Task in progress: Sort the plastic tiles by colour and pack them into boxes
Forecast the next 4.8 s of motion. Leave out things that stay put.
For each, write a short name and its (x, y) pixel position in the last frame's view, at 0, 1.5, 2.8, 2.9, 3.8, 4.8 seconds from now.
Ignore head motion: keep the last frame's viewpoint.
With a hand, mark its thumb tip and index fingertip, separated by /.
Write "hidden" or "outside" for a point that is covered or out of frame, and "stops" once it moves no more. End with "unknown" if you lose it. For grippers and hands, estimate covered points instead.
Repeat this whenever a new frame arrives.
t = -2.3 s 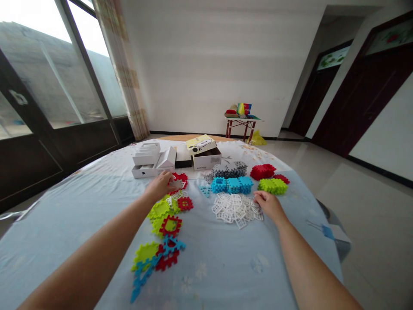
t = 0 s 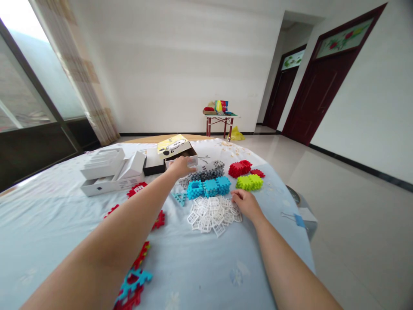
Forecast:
red tile with small opening: (159, 220) (160, 218) (241, 163) (241, 160) hidden hidden
red square frame tile: (141, 254) (141, 254) (141, 254) (141, 254) (134, 257) (155, 239)
left hand: (197, 170)/(192, 162) (109, 209)/(114, 204) (115, 207)/(117, 205) (114, 207)/(118, 205) (115, 209)/(121, 204) (122, 207)/(128, 203)
right hand: (234, 195)/(230, 195) (157, 233)/(148, 216) (237, 166)/(242, 162) (236, 163)/(242, 159) (121, 278)/(123, 253) (163, 207)/(160, 201)

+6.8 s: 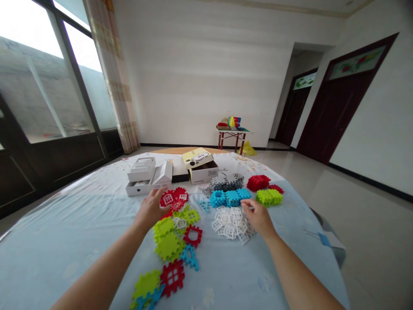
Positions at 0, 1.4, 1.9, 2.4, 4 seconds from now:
white window insert: (168, 199) hidden (228, 203) hidden hidden
red square tile: (179, 195) (179, 195) (179, 195) (200, 209) hidden
left hand: (169, 205)/(168, 188) (173, 204)/(170, 201) (175, 204)/(173, 201) (193, 219)/(196, 213) unknown
right hand: (244, 205)/(240, 203) (187, 226)/(186, 220) (226, 203)/(223, 204) (200, 218)/(204, 202) (286, 181)/(284, 183)

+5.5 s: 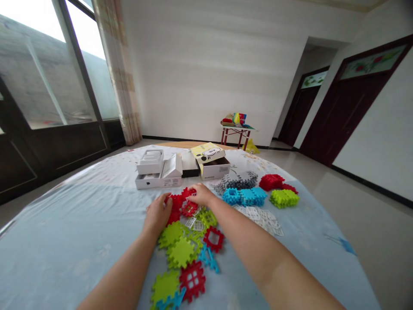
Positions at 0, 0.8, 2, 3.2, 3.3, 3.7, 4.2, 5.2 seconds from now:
red square frame tile: (214, 239) (214, 239) (214, 239) (214, 239) (214, 239) (214, 239) (219, 241) (217, 228)
red window tile: (189, 208) (189, 208) (206, 244) hidden hidden hidden hidden hidden
left hand: (171, 200)/(171, 195) (166, 198)/(168, 195) (167, 199)/(167, 196) (163, 199)/(162, 198) (164, 200)/(164, 198) (169, 200)/(168, 197) stops
right hand: (190, 199)/(188, 191) (198, 209)/(195, 203) (197, 260)/(201, 233) (289, 182)/(295, 179) (293, 180)/(296, 178) (276, 180)/(273, 177) (225, 260)/(216, 242) (217, 243)/(215, 222)

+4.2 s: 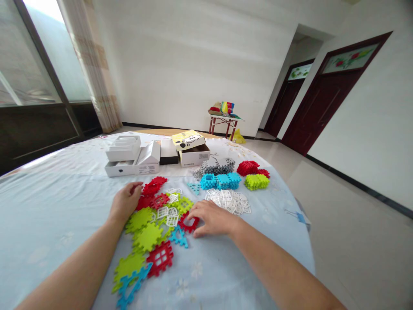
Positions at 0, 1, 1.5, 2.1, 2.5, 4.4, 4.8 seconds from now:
red square frame tile: (188, 222) (188, 211) (257, 166) hidden hidden hidden hidden
green square frame tile: (185, 205) (185, 205) (185, 205) (185, 205) (185, 205) (259, 176) hidden
right hand: (193, 238)/(187, 224) (187, 224)/(188, 206) (250, 168)/(255, 161) (269, 167)/(271, 165) (234, 171)/(231, 168) (265, 177)/(268, 171) (242, 177)/(239, 171)

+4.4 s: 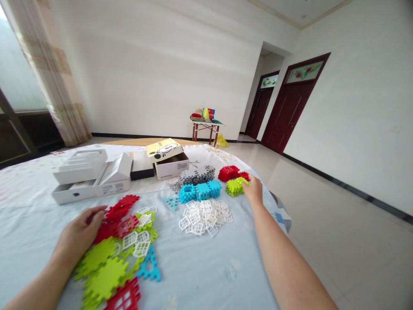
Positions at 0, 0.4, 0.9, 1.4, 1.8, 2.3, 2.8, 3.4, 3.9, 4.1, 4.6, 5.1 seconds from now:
solid green square tile: hidden hidden (146, 228) (140, 227) (141, 225) (137, 246) (146, 233) (234, 181) hidden hidden hidden hidden
small white lattice insert: hidden hidden hidden hidden hidden (146, 211) (146, 211) (146, 211) (146, 211) (146, 211) (145, 208) (164, 201)
right hand: (244, 182)/(247, 176) (221, 186)/(217, 180) (154, 230)/(148, 219) (152, 231)/(135, 215) (159, 227)/(138, 214) (153, 247)/(143, 225) (151, 248)/(152, 222) (233, 184)/(237, 180) (212, 189)/(211, 183) (178, 211)/(175, 205) (151, 216)/(139, 213) (168, 205)/(164, 204)

